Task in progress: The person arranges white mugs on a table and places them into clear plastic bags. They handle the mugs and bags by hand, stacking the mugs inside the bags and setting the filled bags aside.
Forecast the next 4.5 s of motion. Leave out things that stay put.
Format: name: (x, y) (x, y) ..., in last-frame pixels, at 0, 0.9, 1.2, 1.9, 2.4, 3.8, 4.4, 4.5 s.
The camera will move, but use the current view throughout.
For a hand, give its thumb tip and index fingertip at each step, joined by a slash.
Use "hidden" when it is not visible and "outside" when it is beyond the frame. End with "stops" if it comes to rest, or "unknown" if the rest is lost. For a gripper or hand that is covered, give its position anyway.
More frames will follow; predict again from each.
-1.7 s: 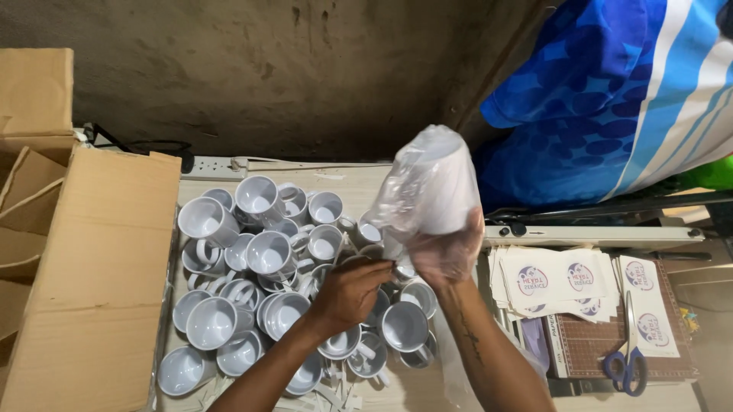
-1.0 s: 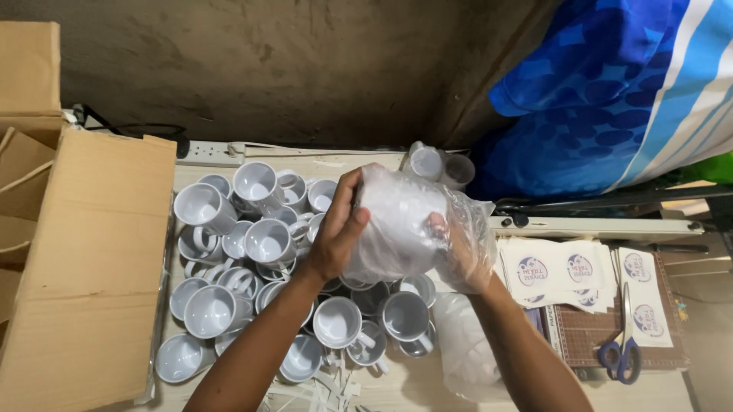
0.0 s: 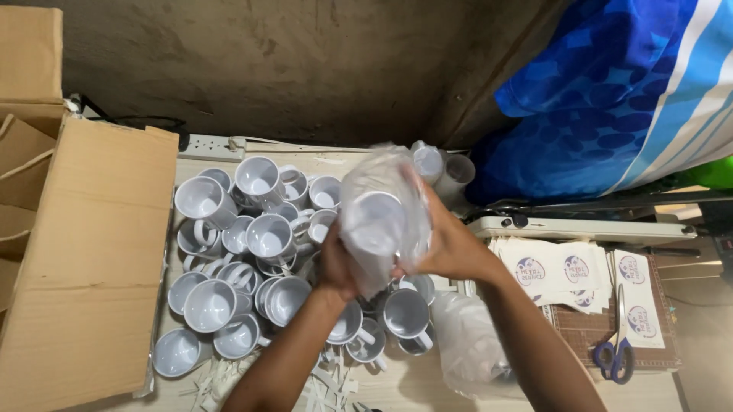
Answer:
white mug: (374, 229) (382, 251) (373, 247) (381, 245) (385, 253) (365, 242) (383, 175) (389, 148)
clear plastic bag: (384, 215) (389, 254) (386, 244) (388, 239) (388, 255) (358, 244) (381, 177) (386, 151)
left hand: (338, 212)/(380, 206) (341, 224)/(382, 224) (336, 225)/(380, 218) (345, 220)/(390, 214) (356, 226)/(399, 229) (334, 227)/(357, 221) (378, 217)/(371, 164) (368, 200)/(362, 163)
right hand: (393, 270)/(403, 173) (400, 241)/(389, 198) (478, 156)/(480, 134) (413, 283)/(415, 184) (411, 233)/(402, 231) (371, 273)/(376, 251) (398, 163)/(396, 146) (394, 139)/(402, 124)

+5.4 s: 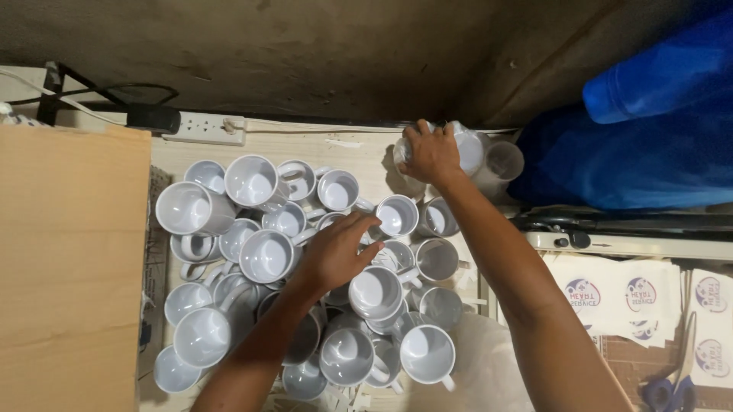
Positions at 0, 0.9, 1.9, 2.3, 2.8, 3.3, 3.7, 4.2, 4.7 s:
white mug: (255, 184) (252, 178) (469, 230) (468, 228) (458, 237) stops
clear plastic bag: hidden hidden hidden hidden outside outside outside (559, 389) (418, 290)
left hand: (381, 246)/(377, 221) (284, 193)/(250, 139) (491, 268)/(495, 210) (488, 268)/(492, 211) outside outside outside outside/(473, 408) (360, 290)/(389, 252)
right hand: (401, 170)/(409, 132) (408, 199)/(417, 150) (585, 395)/(580, 393) outside outside outside outside (546, 398)/(649, 351) (491, 285)/(503, 232)

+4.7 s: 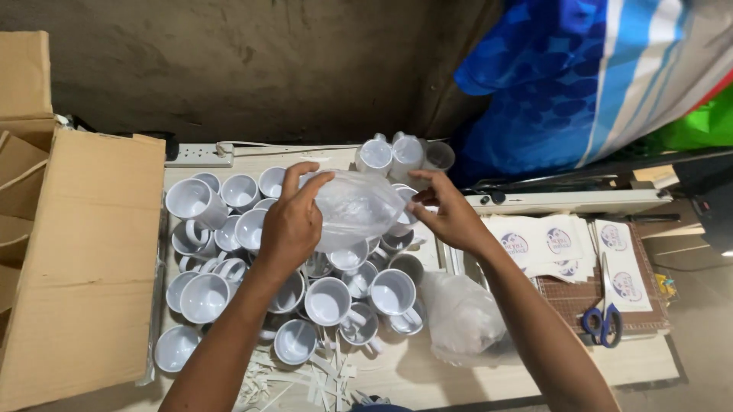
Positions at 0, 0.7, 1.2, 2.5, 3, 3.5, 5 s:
white mug: (400, 207) (423, 170) (384, 188) (401, 194) (391, 193) (381, 219) (479, 165)
clear plastic bag: (355, 208) (362, 195) (373, 188) (400, 210) (401, 210) (383, 223) (493, 188)
left hand: (312, 203)/(328, 175) (330, 196)/(336, 156) (400, 224)/(427, 211) (327, 170)/(336, 168) (362, 195)/(353, 173) (322, 186)/(367, 186) (488, 198)/(507, 133)
right hand: (407, 203)/(410, 168) (422, 190)/(467, 146) (385, 212)/(393, 180) (416, 201)/(424, 163) (401, 202)/(419, 173) (414, 173)/(411, 166) (475, 207)/(467, 190)

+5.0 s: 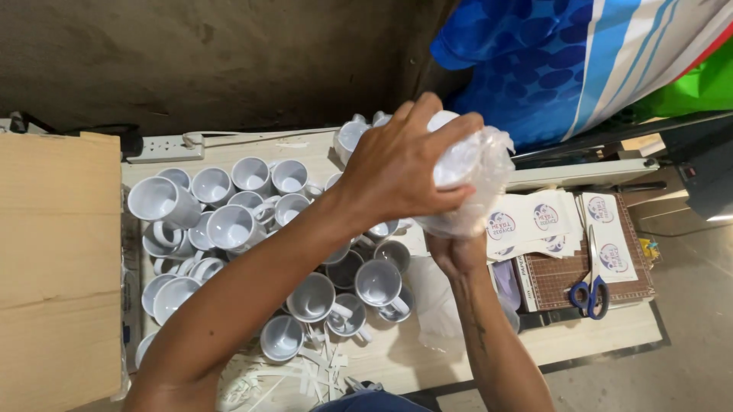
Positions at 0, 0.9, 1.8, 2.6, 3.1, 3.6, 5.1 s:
white mug: (456, 154) (373, 162) (345, 222) (358, 224) (348, 224) (322, 211) (311, 146)
clear plastic bag: (470, 181) (398, 175) (336, 211) (359, 228) (340, 234) (319, 218) (309, 149)
left hand: (462, 195)/(480, 125) (349, 131)/(372, 118) (303, 201)/(352, 193) (319, 205)/(362, 204) (308, 207)/(342, 206) (291, 217)/(304, 196) (247, 186)/(242, 166)
right hand: (452, 199)/(445, 180) (450, 198)/(449, 189) (340, 197)/(338, 186) (366, 206)/(360, 197) (327, 270)/(345, 238) (344, 226)/(348, 192) (302, 164)/(297, 128)

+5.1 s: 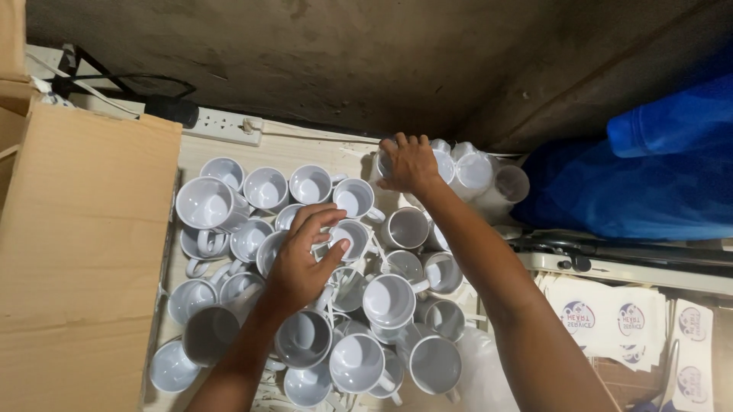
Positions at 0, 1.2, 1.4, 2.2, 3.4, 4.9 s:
white mug: (354, 199) (433, 217) (448, 242) (466, 259) stops
left hand: (345, 243)/(343, 214) (356, 262)/(355, 231) (376, 278)/(375, 245) outside outside outside
right hand: (381, 188)/(385, 145) (418, 240)/(442, 189) (427, 265)/(456, 212) outside outside outside

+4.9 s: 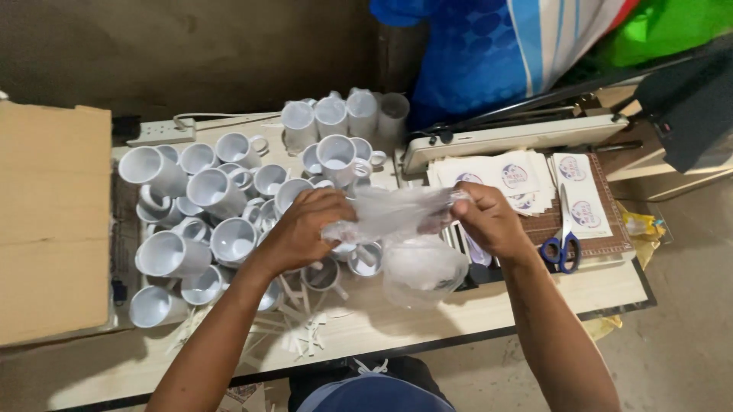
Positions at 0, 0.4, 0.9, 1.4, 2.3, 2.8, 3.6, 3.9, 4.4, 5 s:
white mug: (338, 158) (338, 158) (338, 158) (338, 158) (364, 108) (298, 176) (342, 144) (352, 152) (357, 161) (374, 172)
clear plastic bag: (395, 213) (340, 230) (315, 217) (273, 152) (284, 166) (261, 137) (309, 122) (319, 136) (336, 151) (368, 175)
left hand: (338, 243)/(353, 223) (331, 245)/(346, 228) (267, 227)/(281, 230) (249, 170)/(250, 129) (256, 172)/(257, 138) (262, 180)/(275, 135) (326, 177)/(331, 158) (344, 192)/(346, 185) (290, 152)/(289, 127) (284, 174)/(295, 160)
right hand: (455, 206)/(445, 220) (361, 237)/(365, 236) (354, 223)/(377, 212) (301, 221)/(338, 207) (362, 112)/(394, 94) (300, 210)/(307, 157) (347, 174)/(347, 159) (352, 197)/(365, 173) (365, 193)/(369, 175) (384, 203)/(405, 180)

